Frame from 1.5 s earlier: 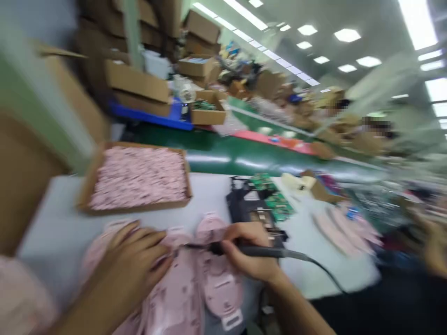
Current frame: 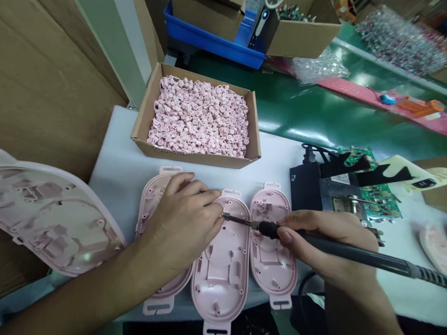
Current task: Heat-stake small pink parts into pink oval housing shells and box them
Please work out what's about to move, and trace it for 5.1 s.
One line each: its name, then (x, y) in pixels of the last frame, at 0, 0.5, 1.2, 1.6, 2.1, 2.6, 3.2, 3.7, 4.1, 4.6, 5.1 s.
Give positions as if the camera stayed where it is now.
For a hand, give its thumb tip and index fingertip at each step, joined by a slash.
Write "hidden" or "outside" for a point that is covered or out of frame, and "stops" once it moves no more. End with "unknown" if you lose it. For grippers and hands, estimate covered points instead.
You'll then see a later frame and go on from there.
black soldering iron: (311, 241) (309, 239) (310, 239) (311, 239) (315, 240) (275, 243) (234, 218) (230, 216) (229, 216) (229, 214) (210, 240)
pink oval housing shell: (56, 219) (56, 219) (56, 219) (56, 219) (56, 219) (56, 219) (56, 219) (56, 219) (56, 219) (56, 219) (119, 216)
left hand: (225, 209)/(221, 219) (224, 210)/(222, 219) (225, 211)/(222, 218) (224, 210)/(221, 217) (225, 213)/(223, 217) (150, 208)/(154, 196) (160, 195)/(155, 199) (153, 194)/(157, 188) (152, 193)/(157, 184) (152, 196)/(159, 193) (112, 213)/(118, 183)
right hand: (276, 228)/(279, 232) (277, 226)/(281, 232) (276, 226)/(279, 231) (275, 225)/(279, 231) (286, 227)/(288, 230) (239, 223)/(250, 228) (214, 201)/(218, 212) (210, 200)/(217, 209) (210, 198)/(216, 211) (212, 196)/(218, 206) unknown

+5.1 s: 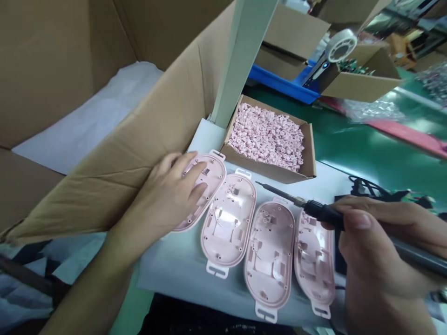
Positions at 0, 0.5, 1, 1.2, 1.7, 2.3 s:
black soldering iron: (296, 213) (293, 224) (255, 221) (246, 222) (235, 227) (236, 227)
pink oval housing shell: (196, 191) (192, 238) (190, 245) (190, 250) stops
left hand: (206, 184)/(210, 166) (187, 204)/(192, 190) (178, 208)/(187, 200) (173, 213)/(180, 206) (175, 214)/(182, 211) (175, 213)/(183, 211)

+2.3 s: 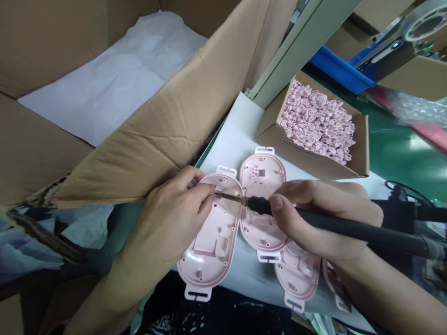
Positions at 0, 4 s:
pink oval housing shell: (337, 279) outside
pink oval housing shell: (298, 265) outside
left hand: (207, 192)/(214, 191) outside
right hand: (269, 198)/(285, 215) outside

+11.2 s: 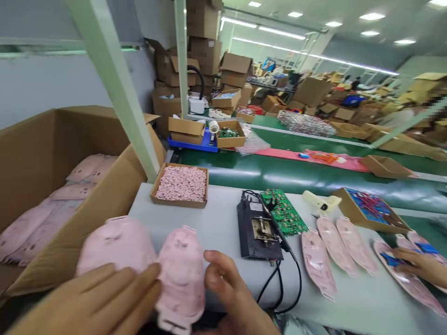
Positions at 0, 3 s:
pink oval housing shell: (181, 277) (201, 244)
right hand: (195, 329)/(212, 277) (202, 229)/(200, 224)

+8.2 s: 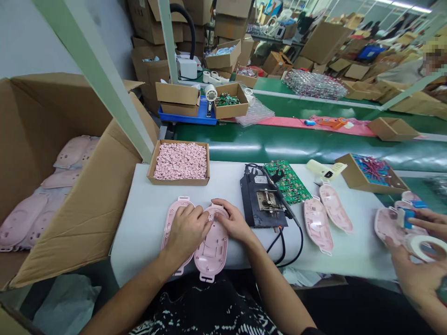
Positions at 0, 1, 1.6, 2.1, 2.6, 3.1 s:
pink oval housing shell: (212, 242) (209, 247) (211, 242) (212, 238) (213, 230) (213, 230)
right hand: (216, 215)/(211, 202) (213, 223)/(205, 208) (209, 218)/(202, 200) (216, 213)/(209, 197) (276, 197)/(277, 187) (292, 200)/(288, 198)

